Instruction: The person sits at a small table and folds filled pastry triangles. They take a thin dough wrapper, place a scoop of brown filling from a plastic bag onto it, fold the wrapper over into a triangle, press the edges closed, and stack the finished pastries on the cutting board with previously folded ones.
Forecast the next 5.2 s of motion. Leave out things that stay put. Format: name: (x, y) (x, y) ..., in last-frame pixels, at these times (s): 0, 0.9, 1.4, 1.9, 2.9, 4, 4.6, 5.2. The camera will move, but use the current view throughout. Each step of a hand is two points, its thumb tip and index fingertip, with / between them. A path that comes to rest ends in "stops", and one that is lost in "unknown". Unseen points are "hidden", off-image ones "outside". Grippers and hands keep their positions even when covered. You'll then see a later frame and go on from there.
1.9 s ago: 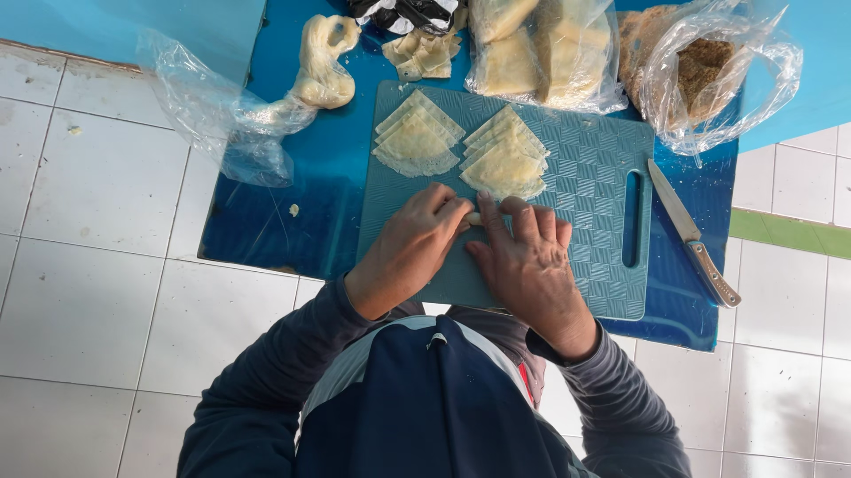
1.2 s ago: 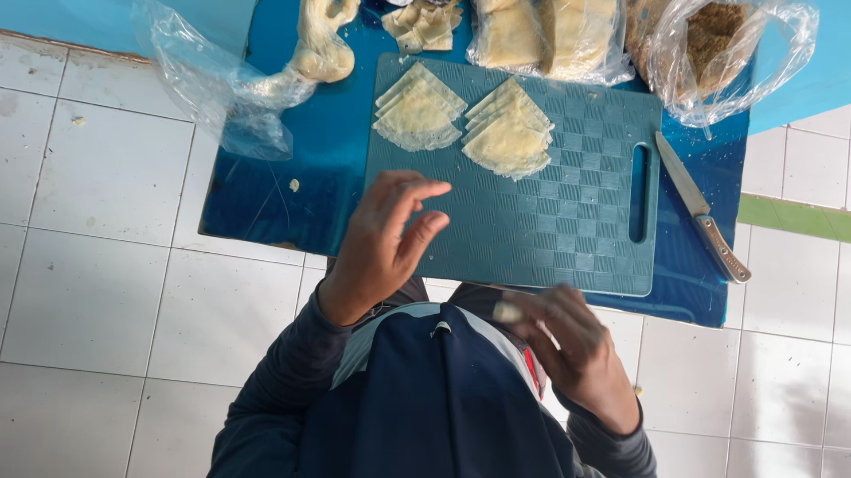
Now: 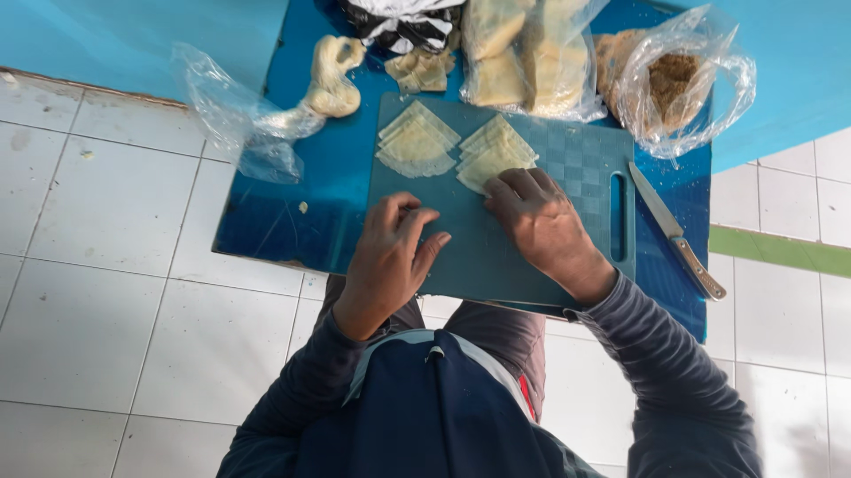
thin fan-shaped dough wrapper: (497, 166) (524, 154) (490, 204) (477, 238) (465, 238) stops
small clear plastic spoon: (668, 142) hidden hidden hidden hidden (657, 124) (651, 152) (487, 245)
left hand: (446, 237)/(433, 214) (491, 226)/(478, 175) (458, 230)/(455, 196) (447, 240)/(444, 226) (427, 241)/(426, 230) (423, 244)/(421, 233) (429, 247)/(426, 235) (432, 250)/(429, 238)
right hand: (492, 207)/(491, 184) (549, 147)/(542, 143) (512, 228)/(506, 217) (680, 185)/(669, 182) (665, 67)/(671, 47) (671, 136)/(666, 131) (673, 162)/(666, 154) (507, 269)/(493, 246)

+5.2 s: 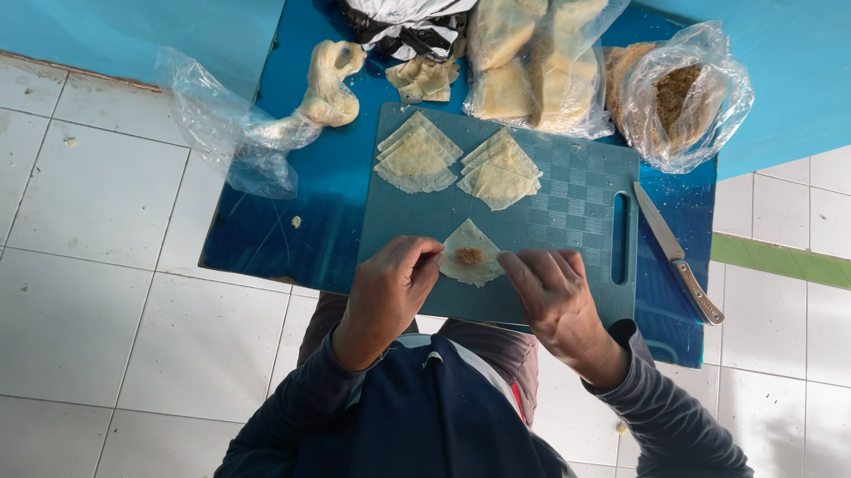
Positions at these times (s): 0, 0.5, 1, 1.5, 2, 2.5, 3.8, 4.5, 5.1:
small clear plastic spoon: (497, 258) (500, 264) (530, 251) (691, 134) (685, 171) stops
left hand: (440, 258)/(438, 246) (441, 258)/(439, 246) (441, 259)/(439, 245) (445, 257)/(445, 241) (453, 264)/(456, 246) (458, 267)/(458, 243) (464, 280)/(463, 257) (464, 243)/(457, 232) (456, 248)/(453, 240)
right hand: (515, 277)/(502, 255) (515, 283)/(509, 264) (564, 263)/(548, 254) (703, 158)/(705, 141) (500, 272)/(506, 258) (494, 267)/(496, 257) (478, 273)/(477, 257) (478, 252)/(474, 244) (471, 260)/(476, 249)

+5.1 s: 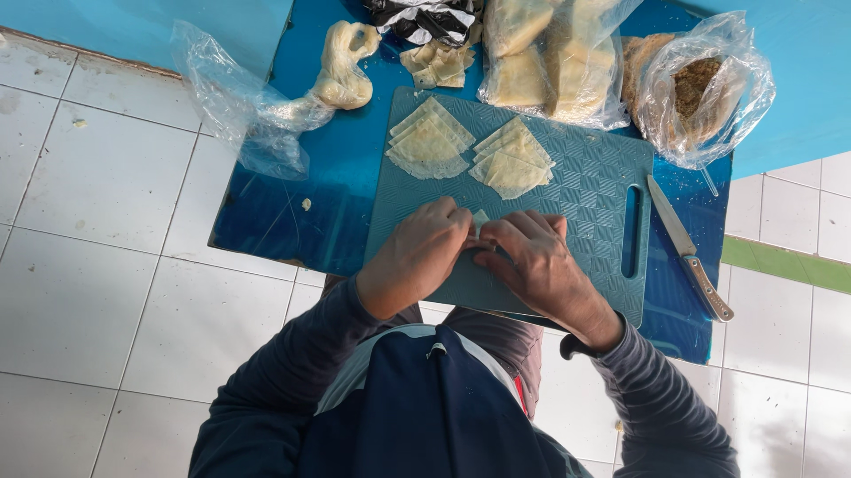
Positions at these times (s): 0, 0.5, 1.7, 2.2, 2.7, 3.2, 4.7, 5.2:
thin fan-shaped dough wrapper: (479, 232) (476, 225) (474, 245) (475, 240) (470, 217) hidden hidden hidden
left hand: (467, 240)/(465, 232) (470, 228)/(462, 220) (467, 247)/(463, 240) (449, 224)/(455, 197) (451, 213)/(457, 188) (354, 199)/(355, 182) (448, 176)/(454, 167) (451, 169)/(455, 156)
right hand: (482, 252)/(487, 242) (477, 243)/(481, 230) (496, 262)/(488, 240) (458, 281)/(481, 222) (473, 226)/(478, 203) (457, 331)/(455, 321) (502, 189)/(500, 173) (477, 188)/(489, 174)

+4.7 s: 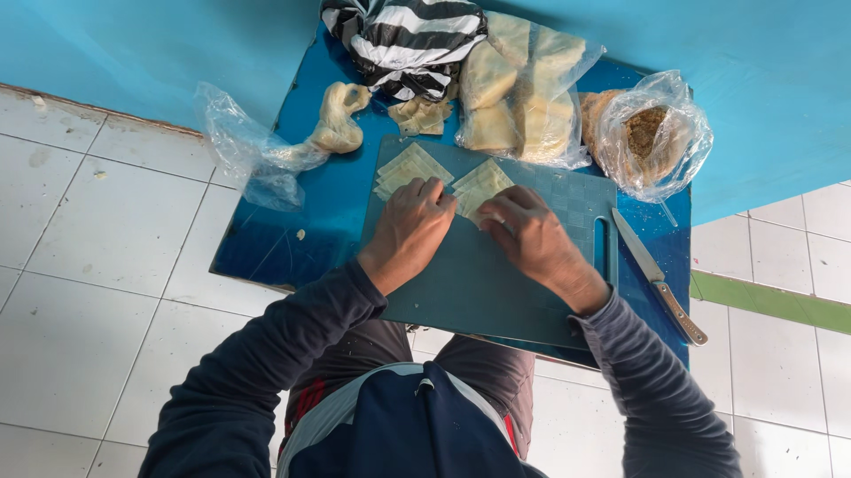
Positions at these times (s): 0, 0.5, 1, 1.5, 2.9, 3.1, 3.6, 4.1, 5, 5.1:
thin fan-shaped dough wrapper: (484, 194) (486, 191) (486, 190) (487, 189) (528, 186) (565, 184) (458, 259) (456, 271) stops
small clear plastic spoon: (661, 202) (661, 202) (661, 202) (661, 202) (661, 202) (661, 202) (661, 202) (661, 202) (656, 148) (658, 149)
left hand: (437, 216)/(442, 207) (441, 209)/(444, 198) (443, 205)/(446, 196) (438, 216)/(439, 211) (458, 217)/(459, 206) (468, 218)/(466, 203) (428, 276)/(428, 257) (432, 282)/(421, 268) (419, 273)/(414, 259) (419, 273)/(413, 261)
right hand: (486, 226)/(484, 212) (463, 226)/(474, 213) (468, 227)/(476, 209) (469, 223)/(473, 213) (550, 177)/(544, 172) (585, 176)/(577, 170) (454, 297)/(448, 265) (608, 265)/(602, 256) (660, 153)/(664, 144) (663, 144)/(666, 131)

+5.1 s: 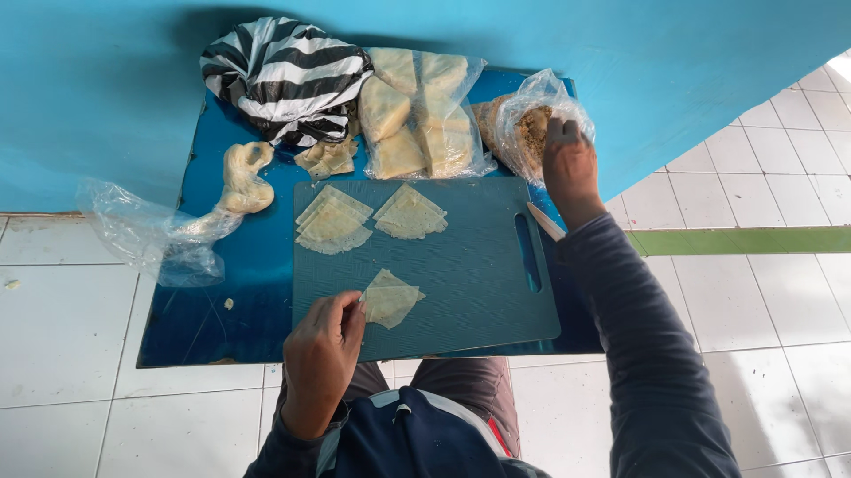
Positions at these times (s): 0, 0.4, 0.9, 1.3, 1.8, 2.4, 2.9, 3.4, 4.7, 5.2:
small clear plastic spoon: (551, 139) (557, 142) (564, 145) (554, 152) (568, 170) (416, 287) (410, 297) (478, 248) (553, 199) (553, 199)
left hand: (362, 308)/(354, 297) (369, 305)/(361, 297) (366, 306)/(358, 295) (364, 304)/(356, 294) (366, 304)/(359, 290) (365, 302)/(357, 288) (360, 303)/(357, 290) (363, 305)/(359, 293) (382, 309)/(380, 292) (389, 310)/(386, 287)
right hand: (557, 133)/(556, 121) (577, 147)/(574, 137) (570, 149)/(573, 150) (556, 152)/(556, 152) (575, 159)/(573, 156) (439, 289)/(435, 284) (440, 305)/(423, 289) (522, 258)/(503, 251) (433, 308)/(422, 290) (416, 298)/(409, 290)

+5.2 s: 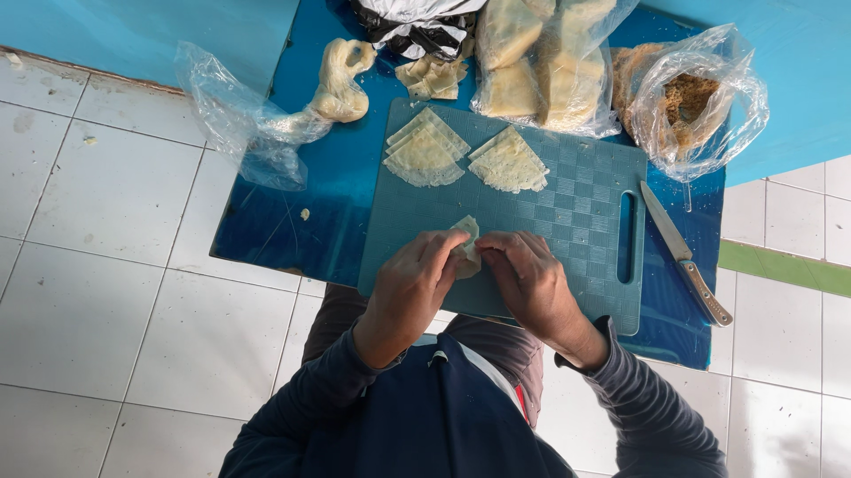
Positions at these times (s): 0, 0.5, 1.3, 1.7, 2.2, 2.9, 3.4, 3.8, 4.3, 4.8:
left hand: (458, 259)/(463, 235) (460, 268)/(463, 249) (460, 268)/(462, 247) (457, 259)/(461, 245) (456, 247)/(454, 239) (457, 260)/(458, 247) (450, 244)/(451, 237) (465, 238)/(456, 227) (460, 243)/(453, 234) (464, 233)/(459, 223)
right hand: (487, 254)/(483, 243) (476, 263)/(471, 250) (474, 271)/(471, 251) (475, 260)/(473, 247) (473, 250)/(476, 240) (473, 258)/(472, 248) (471, 259)/(481, 250) (474, 249)/(475, 238) (477, 246)/(479, 233) (479, 242)/(480, 230)

